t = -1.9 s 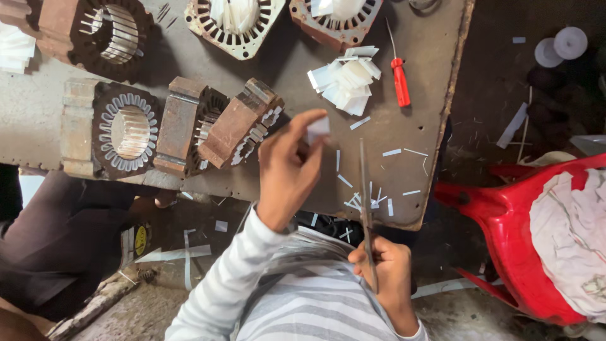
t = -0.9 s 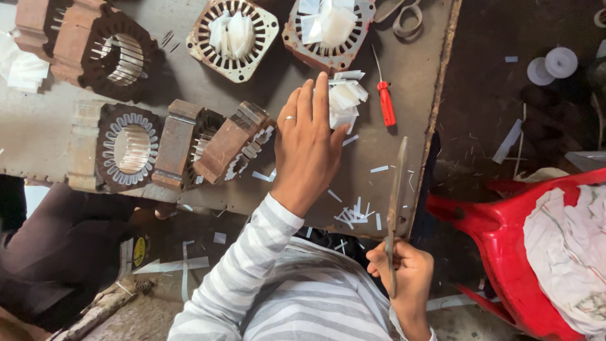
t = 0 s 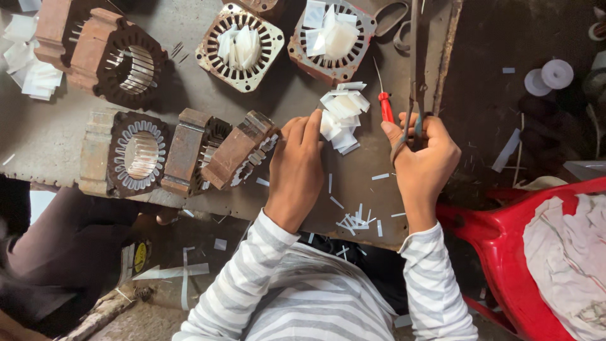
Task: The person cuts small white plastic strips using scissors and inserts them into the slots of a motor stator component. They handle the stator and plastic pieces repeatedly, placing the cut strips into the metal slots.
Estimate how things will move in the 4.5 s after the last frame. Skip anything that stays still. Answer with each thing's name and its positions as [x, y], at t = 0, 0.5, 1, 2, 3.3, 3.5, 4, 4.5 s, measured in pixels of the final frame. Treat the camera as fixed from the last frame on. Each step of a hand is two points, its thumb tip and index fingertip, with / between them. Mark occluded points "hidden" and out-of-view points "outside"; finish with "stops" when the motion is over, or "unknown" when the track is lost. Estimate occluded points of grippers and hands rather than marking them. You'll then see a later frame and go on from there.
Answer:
large metal scissors: [415, 81] [424, 111] [388, 235] [370, 243] [370, 247] [359, 247] [347, 245] [358, 243]
small white plastic piece: hidden [323, 140] [349, 166] [357, 179] [337, 179] [342, 178] [335, 169] [340, 183]
left hand: [318, 147]/[317, 113] [326, 146]/[329, 130] [343, 164]/[353, 154] [363, 180]/[368, 165] [338, 177]/[347, 171] [335, 173]/[346, 165] [337, 169]/[346, 154] [347, 182]/[353, 170]
right hand: [385, 122]/[403, 122] [390, 127]/[407, 126] [381, 293]/[373, 278] [350, 290]/[360, 289] [352, 289]/[357, 294] [336, 294]/[349, 299] [329, 294]/[338, 295] [340, 286]/[348, 296]

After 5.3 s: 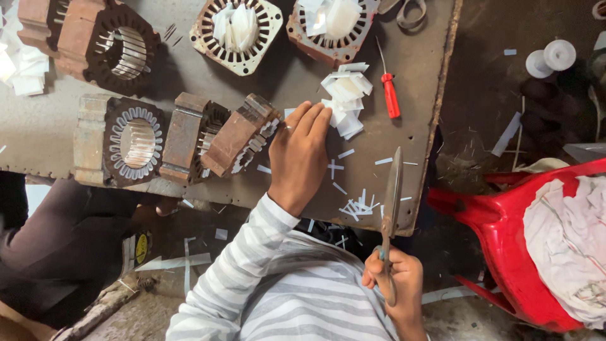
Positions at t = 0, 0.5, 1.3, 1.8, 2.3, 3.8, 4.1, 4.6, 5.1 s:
large metal scissors: [389, 224] [381, 224] [362, 230] [367, 224] [378, 222] [365, 223] [382, 218] [383, 215] [376, 223]
small white plastic piece: hidden [336, 139] [348, 154] [358, 162] [353, 163] [347, 158] [337, 152] [321, 141] [304, 129]
small white plastic piece: hidden hidden hidden hidden hidden hidden hidden [336, 122] [359, 181]
left hand: [315, 134]/[325, 108] [335, 137]/[346, 127] [352, 154]/[356, 135] [364, 163]/[370, 149] [357, 161]/[364, 154] [344, 156]/[350, 142] [320, 123]/[318, 102] [333, 136]/[329, 103] [353, 176]/[364, 169]
right hand: [369, 258]/[369, 271] [360, 263]/[364, 273] [359, 288]/[354, 277] [353, 265]/[359, 275] [365, 263]/[366, 273] [354, 263]/[358, 272] [367, 255]/[370, 268] [365, 251]/[366, 262] [357, 262]/[363, 272]

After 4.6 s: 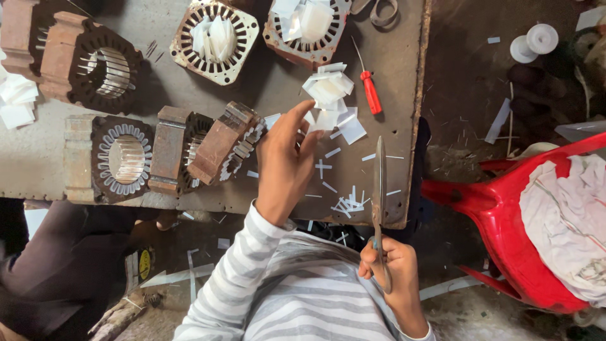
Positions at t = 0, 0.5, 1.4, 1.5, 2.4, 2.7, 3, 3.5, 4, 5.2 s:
large metal scissors: [378, 210] [371, 219] [347, 236] [349, 234] [346, 238] [349, 235] [343, 239] [335, 239] [338, 235] [380, 230]
small white plastic piece: [309, 140] [292, 129] stops
small white plastic piece: [320, 121] [347, 177] [323, 167] [326, 172] [313, 167] [308, 168] [315, 164] [304, 161] [314, 175] [282, 120]
small white plastic piece: hidden [315, 121] [315, 121] [315, 121] [315, 121] [315, 121] [315, 121] [315, 121] [315, 121] [330, 178]
left hand: [318, 135]/[311, 103] [341, 173]/[351, 166] [326, 165]/[332, 148] [329, 171]/[335, 155] [312, 166]/[324, 156] [300, 157]/[308, 149] [307, 160]/[316, 150] [305, 162]/[311, 145] [318, 175]/[324, 160] [338, 213]/[327, 175]
right hand: [363, 248]/[365, 259] [355, 259]/[362, 269] [340, 293]/[347, 285] [342, 292]/[347, 282] [324, 283]/[339, 288] [327, 280]/[338, 287] [331, 296]/[335, 287] [331, 299]/[332, 289] [330, 291]/[334, 281] [356, 267]/[357, 272]

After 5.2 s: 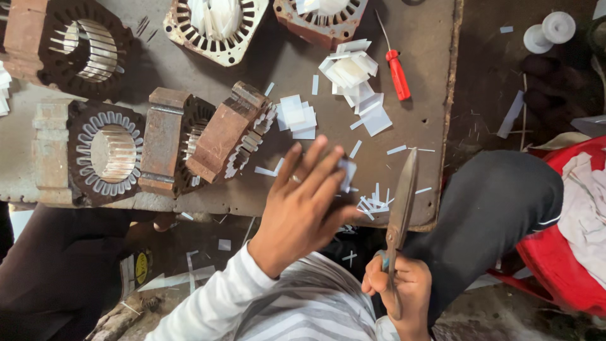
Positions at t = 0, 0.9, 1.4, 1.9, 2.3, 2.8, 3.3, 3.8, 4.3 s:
large metal scissors: [397, 229] [373, 234] [360, 238] [366, 236] [372, 230] [372, 234] [367, 242] [363, 240] [368, 236]
small white plastic piece: [346, 174] [344, 162] [341, 153] [351, 172] [349, 163] [349, 155] [348, 151] [352, 157] [358, 172]
left hand: [355, 213]/[342, 170] [332, 155]/[347, 142] [346, 155]/[351, 130] [359, 172]/[363, 154] [352, 151]/[343, 146] [347, 154]/[358, 141] [346, 154]/[355, 135] [356, 159]/[362, 136] [367, 173]/[370, 156]
right hand: [372, 271]/[372, 276] [363, 301]/[357, 285] [362, 306]/[352, 288] [348, 293]/[357, 287] [357, 285]/[363, 289] [368, 303]/[361, 287] [367, 309]/[356, 295] [362, 306]/[352, 288] [349, 293]/[357, 288]

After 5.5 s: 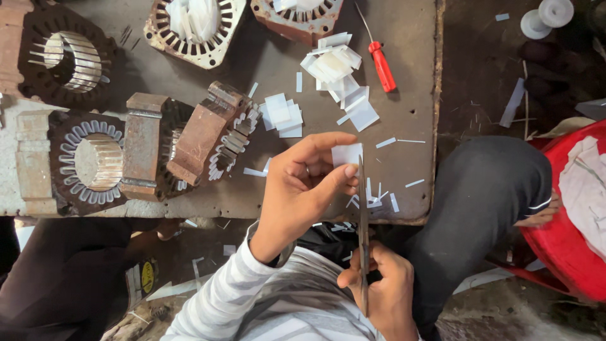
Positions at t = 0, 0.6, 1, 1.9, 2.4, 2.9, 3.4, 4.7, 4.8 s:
large metal scissors: [364, 233] [364, 232] [365, 231] [373, 226] [387, 226] [380, 224] [383, 224] [353, 240] [357, 241]
small white plastic piece: [347, 156] [347, 160] [346, 159] [320, 130] [286, 114] stops
small white plastic piece: [363, 115] [363, 115] [363, 115] [363, 115] [358, 118] [336, 144] [350, 202] [330, 152] [334, 157]
small white plastic piece: hidden hidden hidden [360, 97] [332, 102] [322, 104] [309, 109] stops
left hand: [353, 169]/[354, 138] [352, 172]/[352, 142] [351, 172]/[352, 143] [318, 150]/[320, 120] [369, 169]/[361, 130] [352, 174]/[336, 145] [353, 226]/[338, 210] [336, 156]/[338, 128] [339, 160]/[343, 134]
right hand: [331, 274]/[357, 263] [336, 272]/[363, 269] [338, 268]/[363, 270] [351, 261]/[358, 268] [353, 263]/[364, 272] [352, 262]/[360, 272] [356, 259]/[362, 271] [355, 309]/[349, 292] [356, 308]/[351, 291]

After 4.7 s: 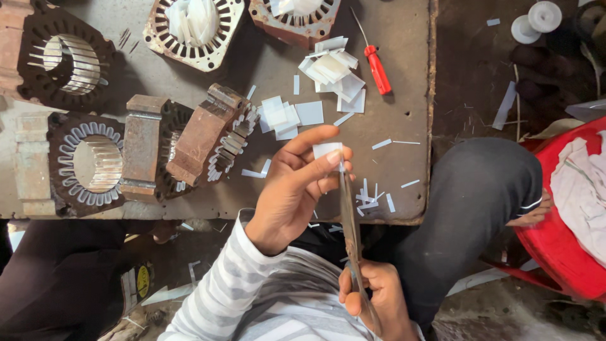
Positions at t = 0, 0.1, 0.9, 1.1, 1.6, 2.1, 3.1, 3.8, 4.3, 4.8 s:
large metal scissors: [351, 242] [355, 242] [359, 234] [372, 232] [363, 239] [360, 242] [376, 233] [367, 235] [365, 235] [362, 240]
small white plastic piece: [329, 154] [332, 159] [343, 165] [339, 162] [334, 158] [341, 158] [349, 164] [339, 158] [337, 151] [345, 155]
left hand: [334, 157]/[337, 130] [337, 161]/[341, 136] [343, 165]/[350, 148] [335, 154]/[329, 145] [340, 159]/[344, 142] [348, 162]/[351, 137] [350, 166]/[346, 140] [344, 158]/[343, 148] [347, 158]/[345, 132] [349, 170]/[348, 138]
right hand: [353, 310]/[347, 294] [355, 309]/[349, 292] [346, 281]/[354, 288] [358, 286]/[361, 290] [356, 304]/[355, 291] [354, 307]/[353, 290] [349, 280]/[361, 286] [354, 296]/[356, 281] [346, 293]/[356, 280] [331, 280]/[354, 267]

